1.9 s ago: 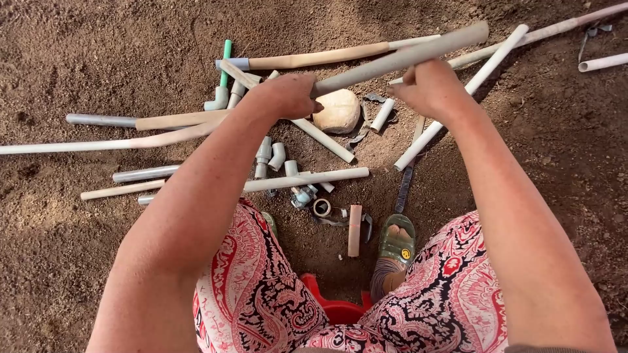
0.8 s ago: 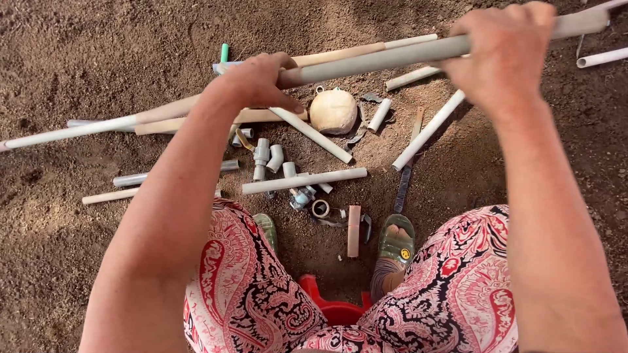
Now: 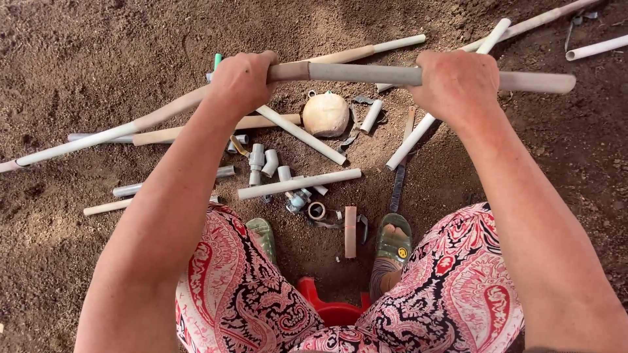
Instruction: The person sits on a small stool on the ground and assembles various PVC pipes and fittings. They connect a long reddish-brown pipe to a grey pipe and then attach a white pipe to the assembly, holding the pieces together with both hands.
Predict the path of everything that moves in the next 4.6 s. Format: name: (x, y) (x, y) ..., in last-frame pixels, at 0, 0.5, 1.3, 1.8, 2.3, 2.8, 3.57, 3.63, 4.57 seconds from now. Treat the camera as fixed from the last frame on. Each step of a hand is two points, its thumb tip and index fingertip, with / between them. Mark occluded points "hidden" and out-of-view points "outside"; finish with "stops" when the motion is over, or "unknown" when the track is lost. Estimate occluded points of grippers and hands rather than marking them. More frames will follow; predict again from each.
long white and grey pipe assembly with pink hose joints: (145, 123) (146, 133) (149, 139) (154, 149) (152, 136) (163, 144) (165, 145) (164, 144) (156, 158)
left hand: (276, 78)/(272, 75) (289, 86)/(280, 87) (303, 114)/(296, 108) (310, 122)/(298, 116) (308, 100)/(303, 103) (318, 110)/(301, 105) (307, 116)/(294, 103) (307, 116)/(295, 103) (361, 137)/(351, 107)
right hand: (406, 90)/(422, 86) (404, 95)/(410, 93) (390, 101)/(394, 105) (384, 90)/(391, 98) (385, 109)/(384, 111) (364, 109)/(372, 100) (365, 97)/(372, 86) (366, 96)/(371, 84) (356, 101)/(360, 86)

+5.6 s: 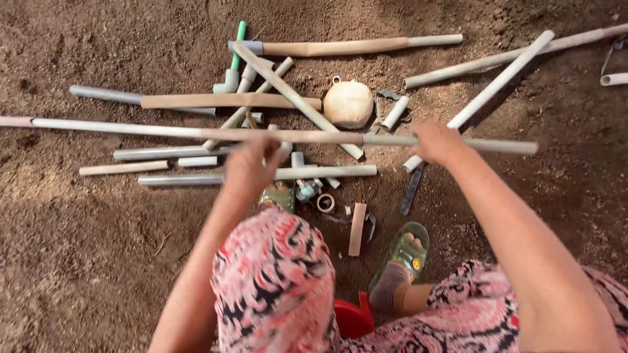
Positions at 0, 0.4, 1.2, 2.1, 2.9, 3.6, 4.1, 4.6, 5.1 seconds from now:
long white and grey pipe assembly with pink hose joints: (214, 134) (212, 136) (212, 136) (206, 131) (227, 104) (217, 116) (203, 110) (188, 99) (165, 110)
medium off-white PVC pipe: (297, 101) (297, 101) (269, 101) (204, 112) stops
flattened tan hose: (232, 100) (232, 100) (232, 100) (232, 100) (218, 60) (258, 79) (285, 82) (313, 8) (330, 30)
left hand: (293, 163)/(287, 152) (307, 189)/(299, 187) (307, 190)/(298, 189) (308, 190)/(298, 190) (308, 190)/(298, 190) (305, 189)/(297, 188) (291, 199)/(286, 195) (289, 123)/(283, 79) (252, 123)/(259, 97)
right hand: (409, 158)/(413, 149) (361, 138)/(363, 136) (335, 142)/(334, 131) (330, 153)/(323, 140) (308, 100)/(307, 93) (330, 137)/(331, 119) (369, 121)/(369, 121) (390, 98)/(383, 91) (395, 111)/(395, 92)

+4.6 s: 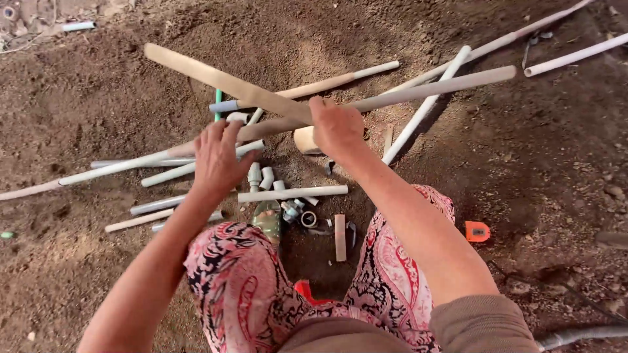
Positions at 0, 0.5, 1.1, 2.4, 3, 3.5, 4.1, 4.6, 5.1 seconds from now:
long white and grey pipe assembly with pink hose joints: (177, 151) (166, 161) (190, 172) stops
flattened tan hose: (235, 86) (252, 92) (293, 178) stops
grey pipe with reddish-brown hose: (515, 35) (515, 35) (515, 35) (523, 26) (401, 30) (306, 29) (357, 93) (369, 95) (375, 92)
left hand: (254, 154)/(243, 124) (235, 158)/(237, 137) (332, 207)/(337, 173) (299, 192)/(300, 175) (363, 108)/(354, 48) (243, 104)/(238, 83) (257, 160)/(255, 141) (301, 143)/(287, 134) (301, 145)/(289, 134)
right hand: (323, 122)/(317, 118) (328, 131)/(325, 118) (341, 120)/(343, 118) (452, 30)/(461, 26) (288, 130)/(286, 122) (368, 52)/(364, 52) (381, 53)/(368, 70) (389, 53)/(380, 82) (411, 52)/(406, 66)

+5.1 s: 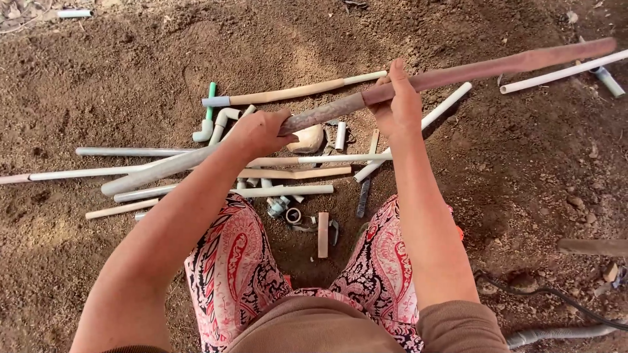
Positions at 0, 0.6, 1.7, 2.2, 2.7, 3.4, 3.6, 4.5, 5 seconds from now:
grey pipe with reddish-brown hose: (364, 98) (361, 99) (342, 97) (340, 94) (343, 95) (342, 96) (341, 94) (336, 98) (331, 102)
left hand: (295, 139)/(284, 129) (295, 147)/(285, 139) (281, 143)/(275, 136) (281, 141)/(277, 132) (281, 141)/(276, 137) (284, 145)/(276, 138) (281, 142)/(277, 133) (279, 145)/(271, 139) (277, 148)/(271, 140)
right hand: (399, 59)/(394, 72) (422, 51)/(412, 66) (387, 65)/(386, 71) (368, 78)/(368, 76) (353, 86)/(356, 83) (344, 86)/(347, 85) (353, 80)/(354, 83) (373, 72)/(375, 72) (389, 66)/(392, 65)

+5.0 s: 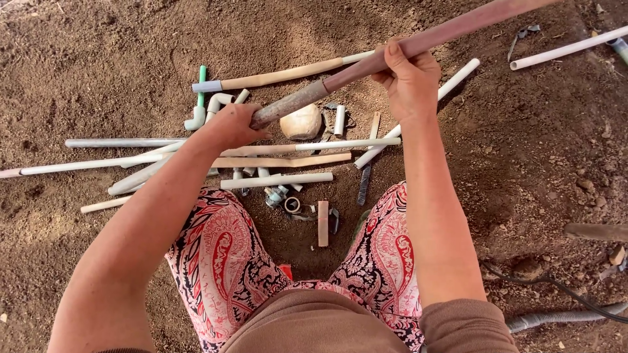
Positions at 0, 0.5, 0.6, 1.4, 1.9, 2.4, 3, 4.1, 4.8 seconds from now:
grey pipe with reddish-brown hose: (325, 87) (322, 91) (322, 90) (314, 95) (310, 98) (307, 101) (306, 104) (303, 112) (300, 111)
left hand: (269, 138)/(263, 129) (265, 139)/(260, 129) (265, 139)/(262, 128) (257, 140)/(251, 130) (252, 143)/(247, 133) (250, 145)/(245, 135) (246, 145)/(244, 135) (246, 149)/(242, 138) (242, 149)/(238, 139)
right hand: (387, 45)/(390, 43) (414, 39)/(415, 37) (414, 39)/(415, 36) (451, 34)/(448, 32) (470, 34)/(469, 27) (463, 33)/(463, 34) (469, 34)/(468, 33) (496, 33)/(492, 42) (516, 36)/(503, 42)

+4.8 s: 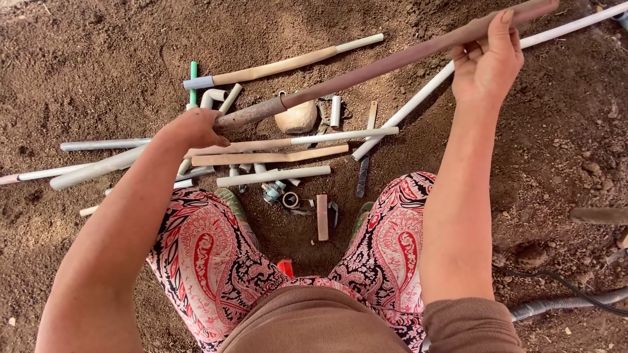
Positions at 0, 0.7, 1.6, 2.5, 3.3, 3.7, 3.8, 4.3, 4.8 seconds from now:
grey pipe with reddish-brown hose: (283, 103) (285, 95) (343, 60) (339, 70) (338, 72) (340, 77) (341, 74) (343, 73) (366, 82)
left hand: (228, 146)/(224, 136) (234, 143)/(233, 129) (283, 114)/(276, 96) (284, 124)/(278, 109) (287, 126)/(279, 112) (283, 128)/(277, 111) (283, 126)/(280, 112) (286, 128)/(281, 116) (295, 122)/(296, 115)
right hand: (505, 10)/(492, 18) (427, 19)/(425, 22) (368, 37)/(369, 39) (343, 56)/(347, 54) (341, 60)/(343, 62) (340, 65)/(343, 67) (340, 66)/(343, 66) (344, 60)/(349, 61) (402, 30)/(393, 43)

